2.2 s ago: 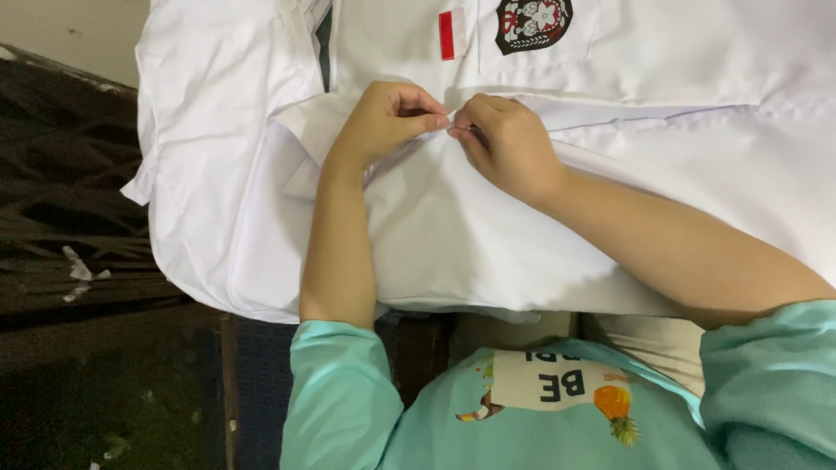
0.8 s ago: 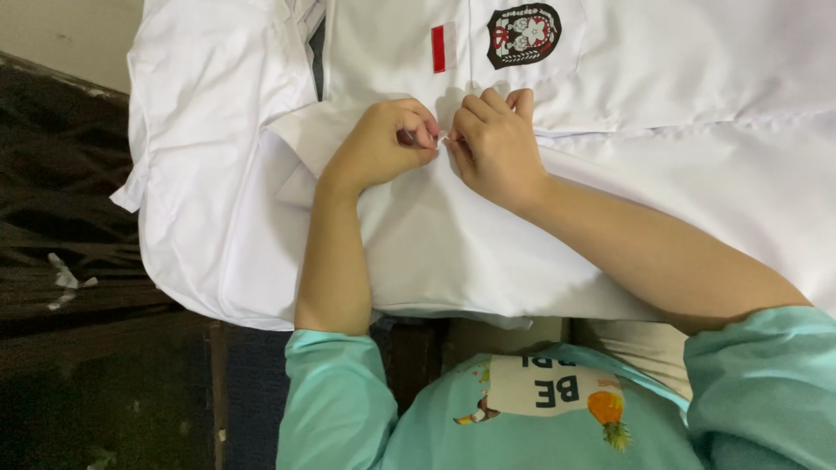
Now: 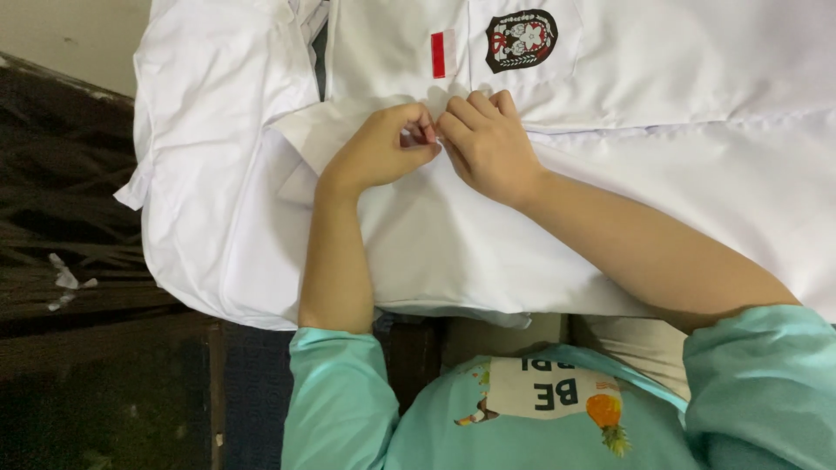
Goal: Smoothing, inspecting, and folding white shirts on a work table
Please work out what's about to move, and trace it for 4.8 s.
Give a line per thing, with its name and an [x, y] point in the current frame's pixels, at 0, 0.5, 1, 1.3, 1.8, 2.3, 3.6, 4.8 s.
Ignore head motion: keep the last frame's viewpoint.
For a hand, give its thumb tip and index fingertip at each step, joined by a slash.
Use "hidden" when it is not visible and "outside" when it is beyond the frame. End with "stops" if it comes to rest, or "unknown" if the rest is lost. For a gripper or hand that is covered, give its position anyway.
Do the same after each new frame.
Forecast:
left hand: [434, 150]/[424, 136] [305, 105]/[284, 121] [301, 116]/[291, 133] [297, 115]/[282, 117] [374, 111]/[332, 86] [379, 154]/[351, 114] [507, 131]/[508, 125] [516, 115]/[517, 114]
right hand: [442, 132]/[448, 140] [454, 153]/[456, 145] [465, 150]/[467, 138] [475, 145]/[460, 141] [475, 106]/[490, 81] [521, 81]/[535, 16] [524, 145]/[525, 140] [517, 136]/[520, 128]

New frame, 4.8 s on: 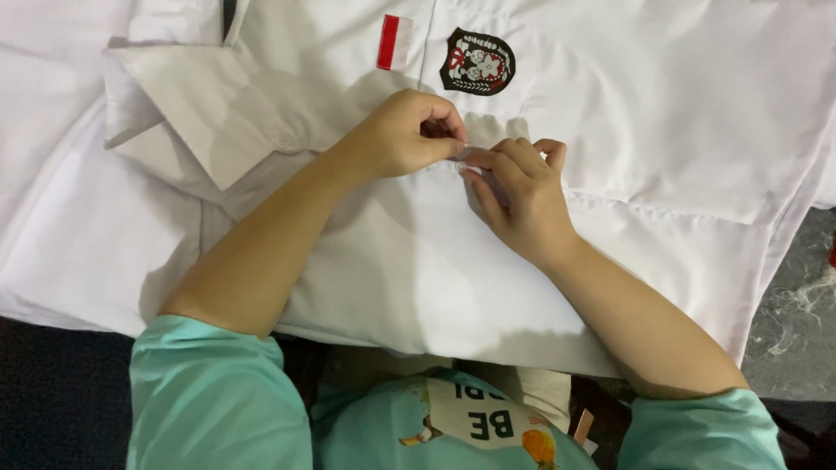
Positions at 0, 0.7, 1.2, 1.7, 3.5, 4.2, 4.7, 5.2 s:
right hand: [464, 174]/[468, 166] [466, 174]/[471, 171] [467, 167]/[474, 172] [464, 163]/[473, 171] [468, 174]/[494, 157] [629, 183]/[656, 127] [631, 182]/[659, 127] [640, 180]/[663, 137]

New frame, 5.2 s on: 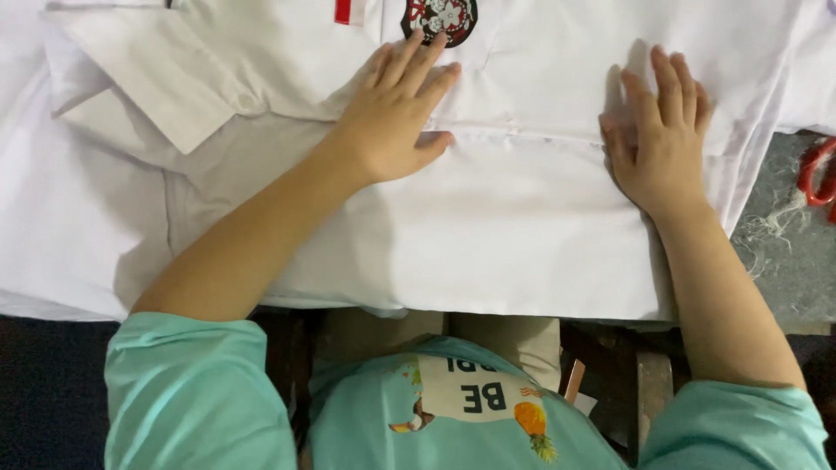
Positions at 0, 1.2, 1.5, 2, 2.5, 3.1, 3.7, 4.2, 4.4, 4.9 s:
left hand: [452, 136]/[458, 64] [502, 109]/[505, 116] [505, 107]/[508, 114] [509, 106]/[514, 114] [514, 109]/[515, 117] [518, 116]/[520, 122] [505, 137]/[505, 121] [498, 132]/[490, 136] stops
right hand: [608, 119]/[626, 72] [510, 129]/[514, 128] [513, 131]/[519, 128] [518, 128]/[515, 125] [518, 117]/[524, 125] [518, 115]/[529, 129] [523, 112]/[530, 126] [529, 111]/[534, 128] stops

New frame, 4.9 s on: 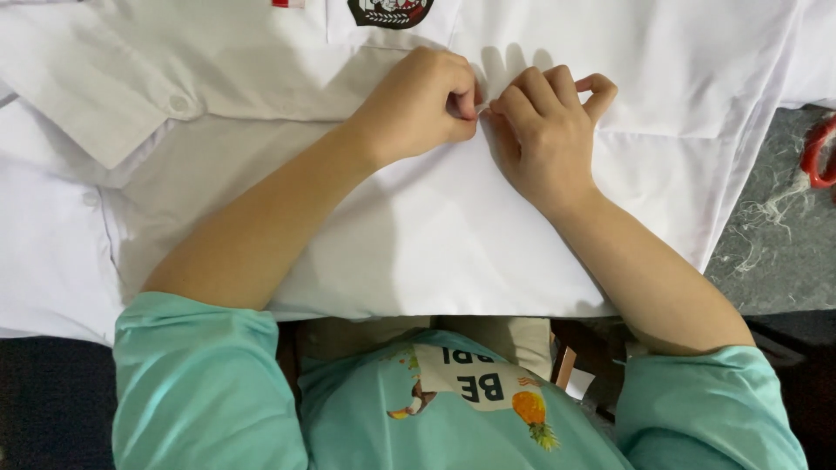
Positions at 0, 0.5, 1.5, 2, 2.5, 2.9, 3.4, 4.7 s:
left hand: [464, 125]/[462, 124] [472, 118]/[475, 106] [470, 119]/[465, 120] [468, 118]/[472, 122] [474, 118]/[473, 113] [469, 120]/[476, 116] [497, 105]/[478, 64] [489, 131]/[500, 101]
right hand: [506, 99]/[510, 118] [508, 94]/[507, 112] [505, 103]/[486, 111] [506, 103]/[488, 109] [503, 104]/[487, 108] [497, 108]/[492, 110] [568, 125]/[572, 119] [574, 135]/[580, 131]

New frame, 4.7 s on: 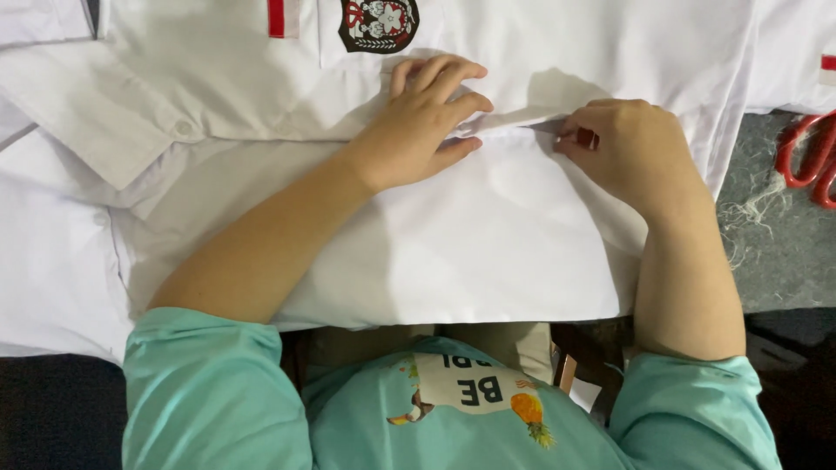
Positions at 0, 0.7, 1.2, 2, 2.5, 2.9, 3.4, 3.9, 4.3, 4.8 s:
left hand: [476, 143]/[485, 114] [479, 141]/[494, 117] [547, 105]/[553, 114] [561, 105]/[563, 106] [565, 117]/[564, 115] [558, 132]/[563, 124] [559, 129]/[560, 124] [561, 130]/[559, 126] [550, 128]/[558, 115] [549, 123]/[552, 126]
right hand: [557, 144]/[563, 140] [566, 148]/[554, 134] [573, 144]/[570, 135] [571, 132]/[570, 132] [570, 126]/[576, 135] [567, 126]/[574, 116] [567, 126]/[583, 133] [571, 125]/[585, 132] [574, 125]/[583, 129] [563, 126]/[577, 128]

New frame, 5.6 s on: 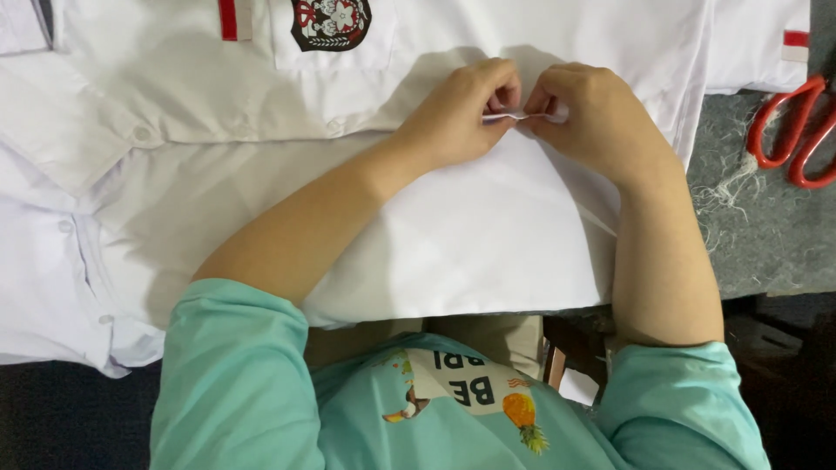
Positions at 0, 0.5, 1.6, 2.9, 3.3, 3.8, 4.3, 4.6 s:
left hand: [503, 120]/[507, 108] [501, 120]/[503, 124] [521, 109]/[516, 115] [523, 91]/[521, 92] [523, 96]/[519, 97] [526, 96]/[519, 98] [524, 102]/[519, 102] [522, 112]/[522, 112]
right hand: [529, 125]/[542, 120] [532, 119]/[542, 116] [548, 114]/[584, 105] [527, 129]/[534, 129] [527, 119]/[532, 115] [525, 120]/[530, 118] [527, 117]/[534, 123] [530, 112]/[549, 108]

